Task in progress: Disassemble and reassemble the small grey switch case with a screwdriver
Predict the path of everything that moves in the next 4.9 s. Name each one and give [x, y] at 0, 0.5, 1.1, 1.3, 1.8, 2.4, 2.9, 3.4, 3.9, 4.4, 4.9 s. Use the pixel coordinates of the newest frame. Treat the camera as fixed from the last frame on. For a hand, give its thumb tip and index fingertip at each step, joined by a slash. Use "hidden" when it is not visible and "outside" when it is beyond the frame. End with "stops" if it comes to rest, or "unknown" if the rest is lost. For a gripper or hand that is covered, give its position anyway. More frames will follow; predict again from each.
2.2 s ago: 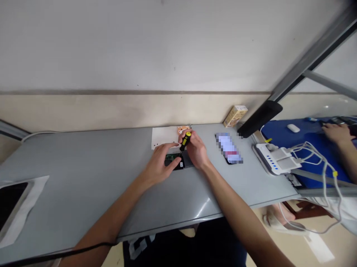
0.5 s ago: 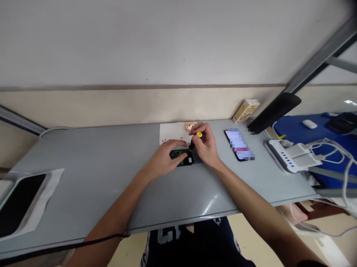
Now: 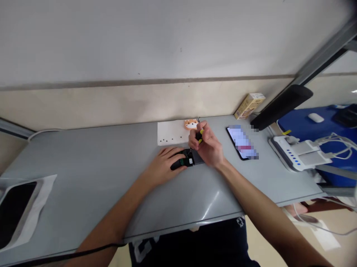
right hand: [204, 127]/[201, 133] [209, 121]/[203, 128] [205, 124]/[201, 131] [204, 125]/[197, 132] [201, 127]/[194, 132] [202, 123]/[193, 127] [205, 123]/[197, 127] [205, 126]/[199, 131] [200, 128]/[200, 131] [203, 127]/[200, 133] [208, 124]/[197, 139]

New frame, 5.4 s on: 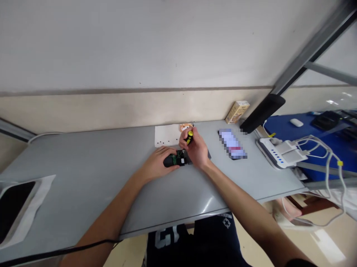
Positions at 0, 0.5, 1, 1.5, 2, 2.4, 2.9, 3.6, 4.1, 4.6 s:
right hand: [195, 126]/[186, 139] [197, 126]/[187, 138] [195, 127]/[188, 139] [196, 128]/[189, 138] [204, 124]/[195, 136] [202, 125]/[193, 137] [198, 126]/[191, 140] stops

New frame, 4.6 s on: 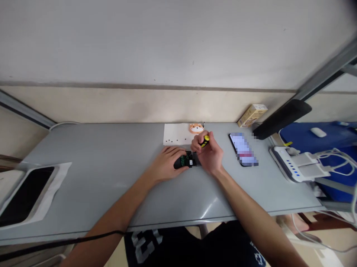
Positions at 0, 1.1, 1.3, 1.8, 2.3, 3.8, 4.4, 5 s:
black and yellow screwdriver: [203, 143] [232, 132] [234, 131] [215, 139] [210, 144] [199, 144] stops
green circuit board: [185, 159] [185, 159] [187, 160] [184, 157] [188, 185] [189, 180] stops
left hand: [188, 167]/[188, 156] [189, 138]/[190, 138] [192, 151]/[190, 142] [190, 164]/[191, 144] [190, 192]/[197, 173] [191, 184]/[191, 173] [164, 152]/[166, 151] [182, 173]/[185, 170]
right hand: [210, 131]/[203, 143] [247, 119]/[237, 128] [245, 120]/[231, 131] [208, 140]/[205, 138] [204, 153]/[203, 144] [197, 145]/[192, 142] [199, 145]/[194, 143] [199, 144]/[194, 141]

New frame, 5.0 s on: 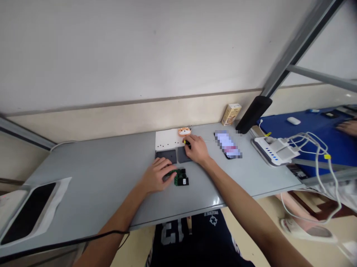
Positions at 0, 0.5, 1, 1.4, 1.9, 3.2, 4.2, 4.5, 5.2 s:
black and yellow screwdriver: [188, 143] [193, 139] [188, 145] [189, 144] [190, 145] [185, 160] [179, 156] stops
green circuit board: [179, 177] [179, 177] [179, 177] [179, 177] [179, 177] [170, 157] stops
left hand: [173, 172]/[176, 170] [163, 160]/[167, 155] [157, 158]/[159, 148] [172, 170]/[174, 164] [169, 162]/[172, 158] [152, 156]/[155, 152] [155, 157]/[159, 153] stops
right hand: [187, 145]/[183, 143] [190, 141]/[187, 136] [182, 147]/[183, 144] [183, 144]/[183, 143] [184, 144]/[183, 143] [174, 168]/[171, 159] [172, 162]/[170, 157] stops

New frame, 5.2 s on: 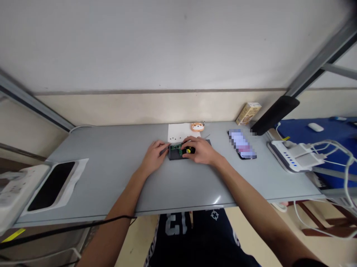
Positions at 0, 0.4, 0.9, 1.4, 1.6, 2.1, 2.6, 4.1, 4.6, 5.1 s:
black and yellow screwdriver: [191, 150] [194, 149] [218, 132] [205, 132] [204, 132] [205, 132] [205, 131] [200, 136] [200, 139] [199, 140]
left hand: [168, 149]/[172, 144] [168, 147]/[172, 140] [185, 156]/[188, 143] [185, 155]/[187, 143] [185, 156]/[187, 144] [186, 157]/[187, 145] [185, 157]/[187, 145] [180, 147]/[182, 147] [187, 159]/[187, 143] [186, 158]/[187, 144]
right hand: [183, 155]/[182, 150] [186, 154]/[183, 145] [214, 124]/[209, 122] [205, 125]/[203, 130] [204, 126]/[202, 132] [206, 124]/[205, 132] [206, 124]/[205, 131] [201, 128]/[199, 137] [199, 129]/[200, 138] [198, 129]/[199, 139]

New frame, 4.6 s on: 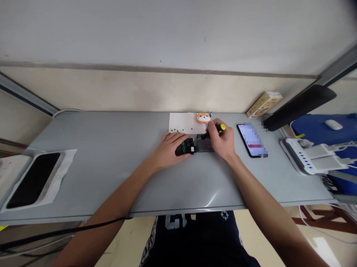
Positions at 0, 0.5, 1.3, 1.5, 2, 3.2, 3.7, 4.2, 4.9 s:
black and yellow screwdriver: [209, 134] [208, 135] [205, 132] [201, 129] [204, 126] [201, 127] [204, 127] [201, 127] [211, 123]
left hand: [190, 155]/[191, 136] [189, 154]/[191, 138] [188, 153]/[190, 141] [188, 153]/[190, 141] [188, 153]/[188, 144] stops
right hand: [209, 122]/[208, 133] [207, 123]/[207, 134] [201, 119]/[204, 130] [196, 120]/[201, 129] [200, 115]/[203, 125] [201, 116]/[203, 121] [207, 115]/[207, 122] [206, 115]/[205, 120] [210, 113]/[203, 117]

